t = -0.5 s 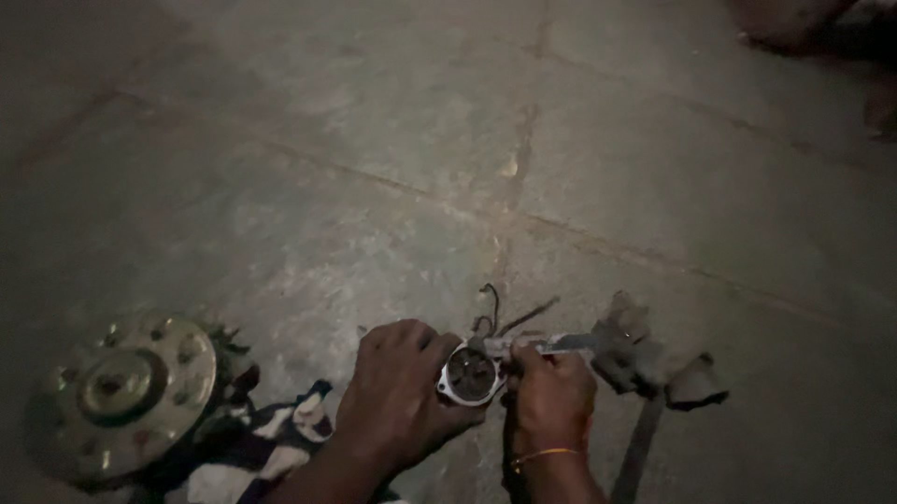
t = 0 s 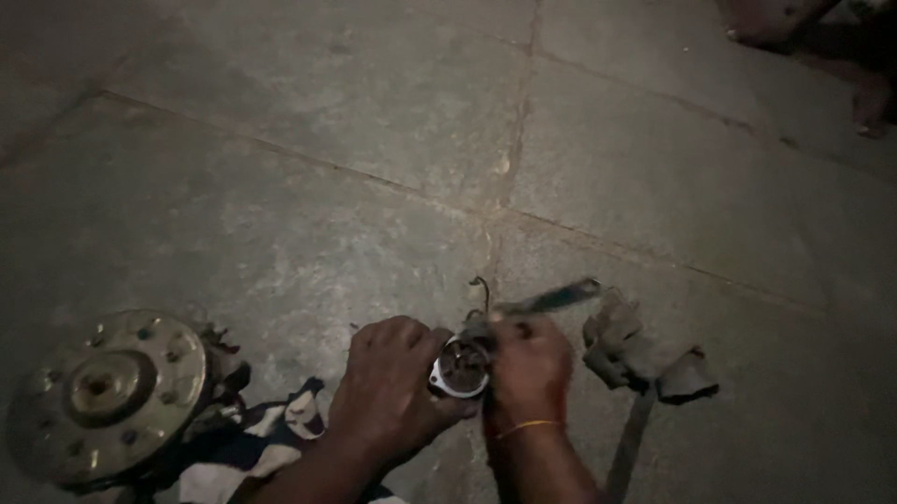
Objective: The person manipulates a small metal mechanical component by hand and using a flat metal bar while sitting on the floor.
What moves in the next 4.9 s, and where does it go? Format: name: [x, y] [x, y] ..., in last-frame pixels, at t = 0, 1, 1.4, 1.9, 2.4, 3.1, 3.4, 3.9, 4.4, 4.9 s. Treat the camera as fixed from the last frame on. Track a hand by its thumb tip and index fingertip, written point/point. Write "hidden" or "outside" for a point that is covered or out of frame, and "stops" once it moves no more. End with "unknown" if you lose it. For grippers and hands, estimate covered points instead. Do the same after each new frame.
hacksaw blade: [535, 304] [550, 328] [507, 286] [525, 295] [558, 336] [562, 335] [569, 340] [806, 326] [820, 317] [643, 407]
dirty grey rag: [642, 354] [642, 354] [642, 354] [642, 354] [642, 354] [642, 354] [642, 354] [642, 354] [674, 303] [602, 336]
small round metal component with wires: [462, 365] [463, 362] [455, 364] [462, 364] [467, 363] [476, 365] [478, 366] [486, 336] stops
left hand: [468, 407]/[452, 333] [468, 406]/[455, 330] [469, 404]/[453, 328] [471, 395]/[451, 329] [477, 398]/[452, 341] [474, 404]/[460, 337] [474, 402]/[457, 340] [480, 347]/[475, 299] [622, 271]/[602, 267] [561, 390]/[560, 394]
right hand: [495, 318]/[500, 325] [510, 324]/[513, 325] [476, 305]/[486, 306] [489, 310]/[498, 315] [521, 333]/[518, 347] [523, 337]/[524, 343] [530, 344]/[529, 346] [752, 329]/[727, 340] [751, 303]/[746, 312] [588, 389]/[572, 403]

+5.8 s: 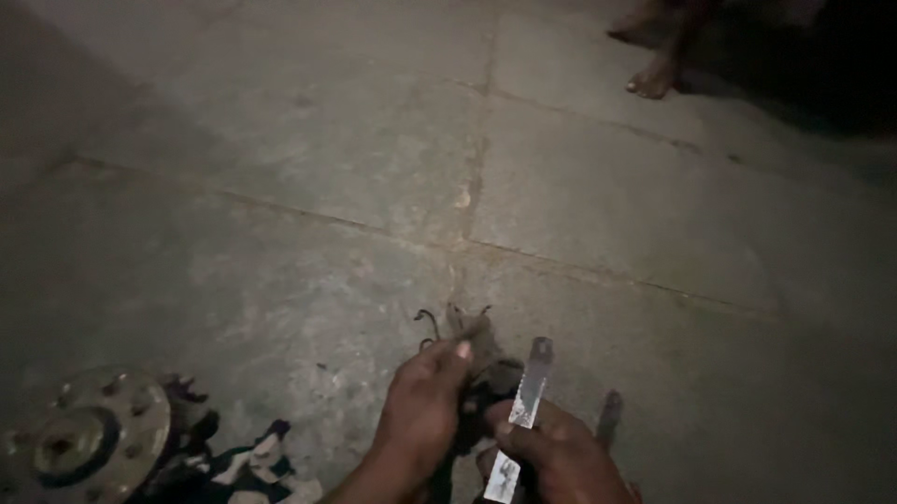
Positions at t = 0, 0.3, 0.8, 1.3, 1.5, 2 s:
hacksaw blade: [521, 420] [488, 434] [494, 429] [511, 430] [496, 459] [511, 385]
dirty grey rag: [479, 361] [483, 350] [485, 350] [480, 342] [441, 321] [459, 349]
left hand: [463, 352]/[485, 358] [476, 353]/[492, 352] [486, 340]/[500, 334] [483, 334]/[487, 340] [426, 280]/[430, 284] [442, 324]/[477, 348]
right hand: [503, 417]/[496, 418] [475, 455]/[463, 444] [495, 476]/[488, 481] [515, 473]/[508, 482] [517, 477]/[504, 466] [521, 421]/[525, 375]

